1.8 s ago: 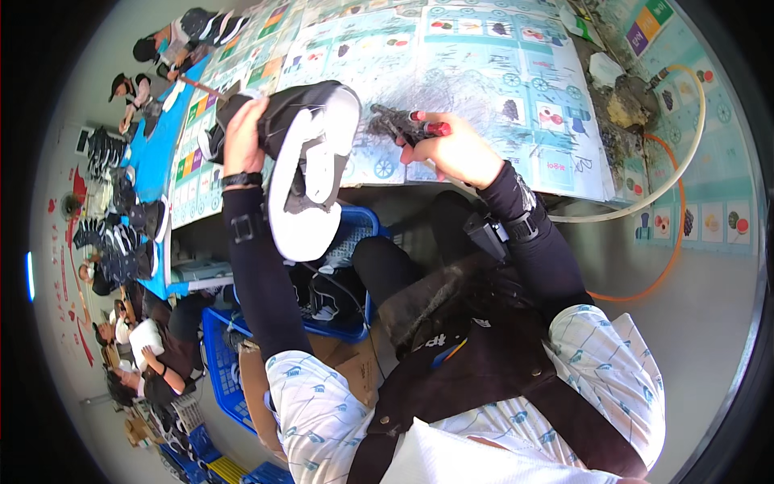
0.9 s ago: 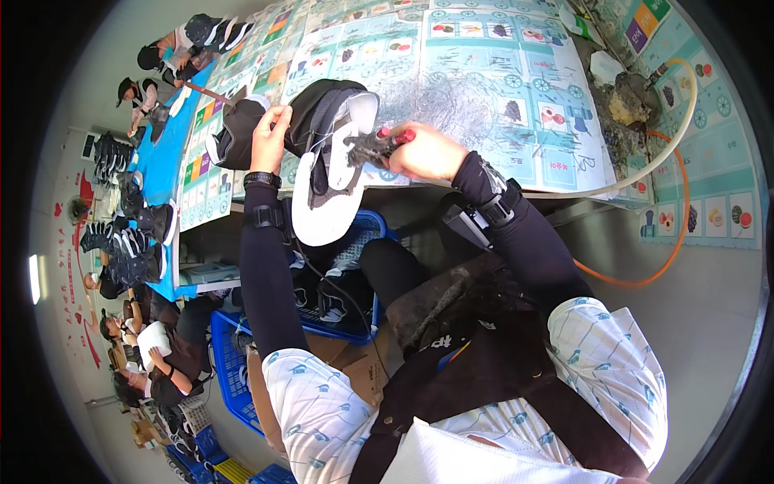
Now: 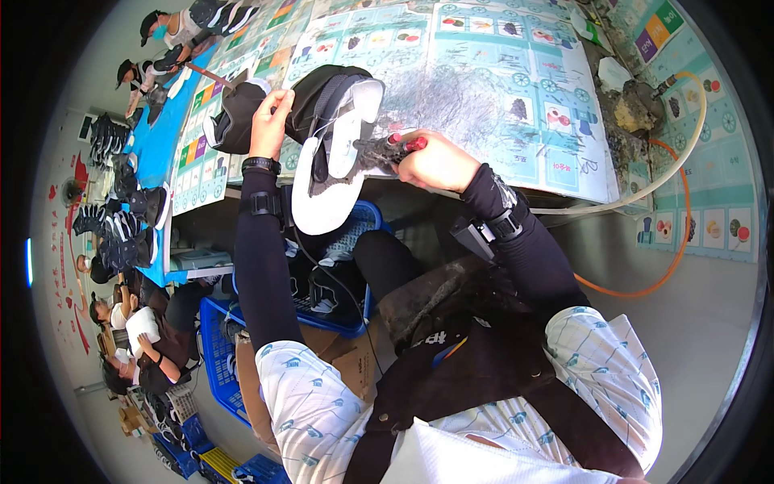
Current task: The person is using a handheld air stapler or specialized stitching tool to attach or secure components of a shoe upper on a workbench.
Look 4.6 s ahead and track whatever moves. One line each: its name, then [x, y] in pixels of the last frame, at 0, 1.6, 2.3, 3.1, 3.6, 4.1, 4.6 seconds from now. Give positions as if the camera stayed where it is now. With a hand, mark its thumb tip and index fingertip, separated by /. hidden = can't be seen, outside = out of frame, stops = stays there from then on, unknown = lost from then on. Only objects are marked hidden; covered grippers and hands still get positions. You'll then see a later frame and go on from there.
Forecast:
black and red spray gun with hoses: [389, 149] [405, 138] [400, 144] [409, 131] [405, 139] [396, 163] [404, 143]
right hand: [404, 164]/[405, 165] [415, 163]/[416, 162] [414, 170]/[417, 164] [417, 157]/[414, 154] [414, 165]/[414, 159] [406, 194]/[413, 192] [416, 164]/[415, 158]

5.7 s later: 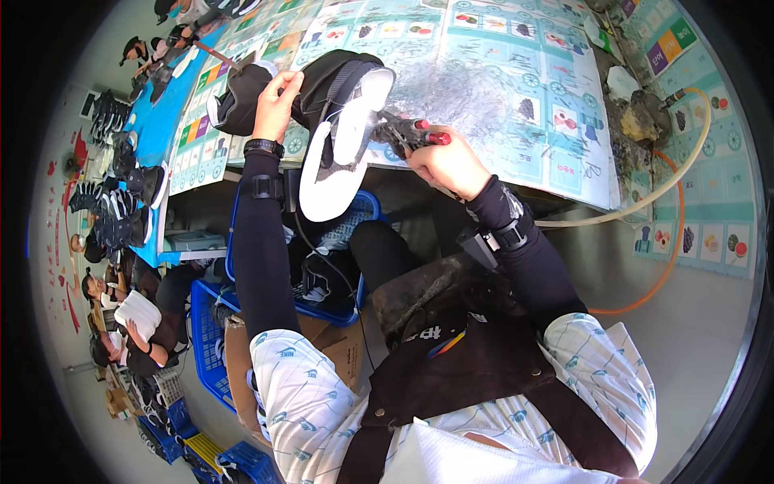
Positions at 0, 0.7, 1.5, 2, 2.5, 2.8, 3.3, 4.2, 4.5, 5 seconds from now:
black and red spray gun with hoses: [406, 132] [397, 130] [410, 137] [477, 124] [530, 126] [545, 132] [459, 119] [414, 119] [426, 115] [405, 130]
black shoe upper with white lining: [339, 121] [338, 123] [339, 122] [335, 101] [326, 109] [256, 93] [341, 87] [348, 83] [352, 86] [346, 95]
left hand: [301, 73]/[303, 77] [299, 73]/[302, 77] [298, 74]/[301, 77] [294, 42]/[300, 39] [280, 76]/[272, 93] [253, 35]/[263, 23] [375, 42]/[367, 38] [384, 46]/[378, 37] [385, 43]/[378, 35] [380, 50]/[374, 42]
right hand: [415, 152]/[412, 149] [407, 157]/[411, 158] [421, 168]/[422, 164] [469, 152]/[460, 136] [518, 155]/[504, 135] [529, 160]/[517, 138] [454, 145]/[446, 129] [430, 133]/[423, 125] [439, 129]/[434, 122] [417, 141]/[414, 126]

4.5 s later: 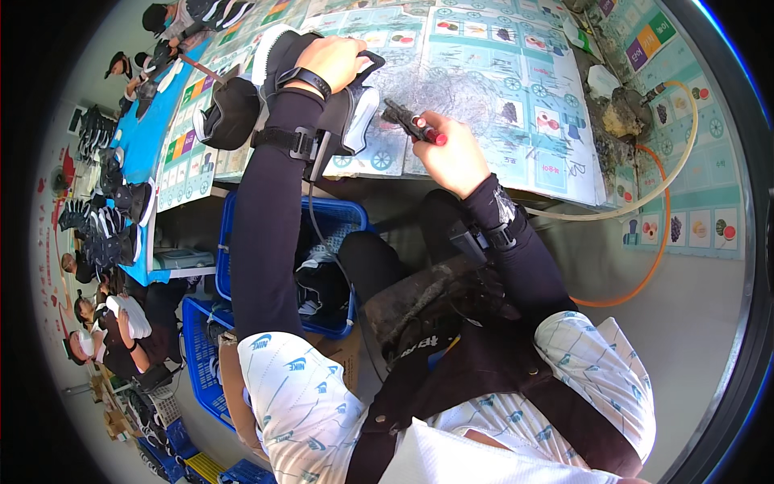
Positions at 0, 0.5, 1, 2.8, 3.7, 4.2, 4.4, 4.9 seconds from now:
black and red spray gun with hoses: [411, 122] [391, 138] [395, 138] [385, 131] [411, 136] [567, 135] stops
black shoe upper with white lining: [336, 97] [331, 106] [317, 99] [290, 129] [286, 114] [320, 117] [338, 120] [315, 98]
left hand: [368, 53]/[361, 45] [364, 60]/[357, 52] [360, 65]/[353, 58] [317, 164]/[311, 139] [308, 145]/[301, 128] [234, 136]/[243, 120] [245, 142]/[249, 120] [231, 124]/[239, 116]
right hand: [424, 137]/[419, 130] [403, 149]/[399, 135] [413, 152]/[403, 143] [391, 148]/[387, 131] [430, 159]/[424, 153] [468, 128]/[482, 99] [396, 114]/[405, 111] [501, 117]/[508, 108]

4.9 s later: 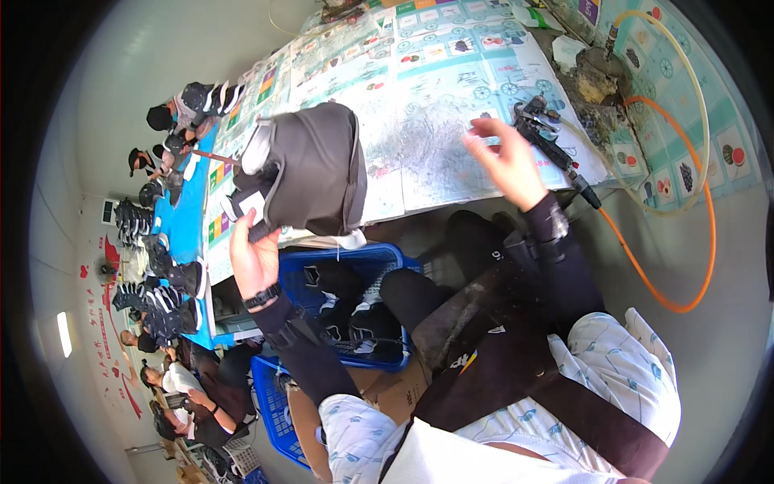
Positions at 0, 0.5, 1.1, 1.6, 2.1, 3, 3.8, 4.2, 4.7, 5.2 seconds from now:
black and red spray gun with hoses: [536, 125] [541, 119] [477, 152] [456, 175] [507, 149] [524, 174] [534, 172] [507, 194] [537, 141] [551, 119]
black shoe upper with white lining: [307, 172] [323, 163] [361, 150] [360, 148] [360, 114] [397, 85] [425, 99] [425, 102] [384, 88] [377, 267]
left hand: [246, 210]/[251, 202] [259, 174]/[271, 168] [322, 126]/[328, 129] [323, 129]/[328, 133] [319, 91]/[323, 88] [356, 53]/[366, 40] [398, 68]/[417, 59] [400, 70]/[415, 59] [343, 64]/[351, 48] [311, 241]/[323, 245]
right hand: [465, 136]/[474, 122] [505, 144]/[517, 108] [480, 177]/[469, 169] [469, 191]/[460, 186] [510, 181]/[503, 166] [529, 199]/[523, 178] [537, 201]/[536, 189] [521, 213]/[518, 200] [548, 166]/[540, 146] [554, 135]/[545, 109]

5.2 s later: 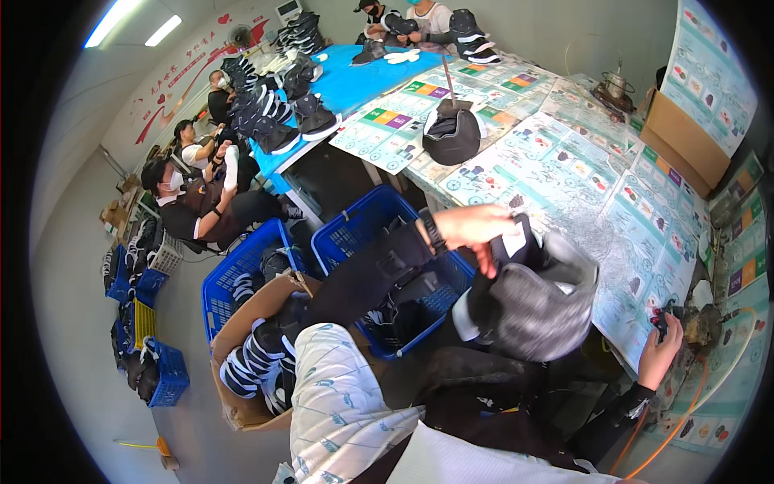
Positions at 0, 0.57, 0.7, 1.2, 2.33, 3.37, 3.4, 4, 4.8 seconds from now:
black shoe upper with white lining: [532, 294] [297, 39] hidden hidden hidden hidden hidden hidden hidden
black shoe upper with white lining: [452, 133] [452, 133] [452, 133] [454, 131] [464, 346] [471, 346] stops
left hand: [517, 230]/[512, 239] [231, 75]/[235, 66] [265, 126]/[259, 111] [439, 149]/[439, 137] [456, 307]/[455, 298] [461, 305]/[459, 303] [462, 305]/[459, 304] [277, 408]/[283, 407] [284, 345]/[208, 362]
right hand: [658, 330]/[670, 312] [644, 326]/[651, 312] [639, 323]/[645, 309] [620, 323]/[622, 309] [492, 309]/[492, 298] [501, 307]/[503, 304] stops

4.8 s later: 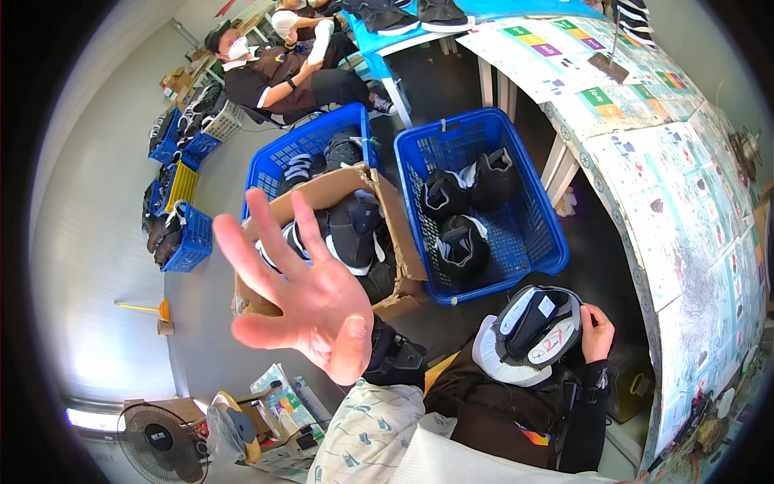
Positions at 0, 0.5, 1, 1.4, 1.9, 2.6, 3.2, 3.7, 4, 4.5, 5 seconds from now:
black shoe upper with white lining: [532, 333] [531, 333] [530, 333] [529, 331] [530, 332] [534, 337] [529, 331] [537, 323] [561, 304] [579, 315] [660, 289]
left hand: [354, 314]/[195, 330] [581, 82]/outside [364, 179]/[371, 168] [277, 427]/[195, 478] [528, 284]/[528, 263] [549, 288]/[549, 281] [546, 266]/[544, 278] [547, 264]/[547, 277] [539, 223]/[551, 223] [583, 263]/[593, 263] [657, 214]/[661, 195]
right hand: [583, 307]/[584, 304] [583, 307]/[586, 304] [584, 303]/[584, 301] [581, 301]/[582, 299] [582, 301]/[583, 298] [587, 304]/[587, 306] [579, 306]/[578, 306] [576, 315]/[589, 285] [617, 308]/[624, 267] [623, 297]/[621, 288] [631, 322]/[617, 319]

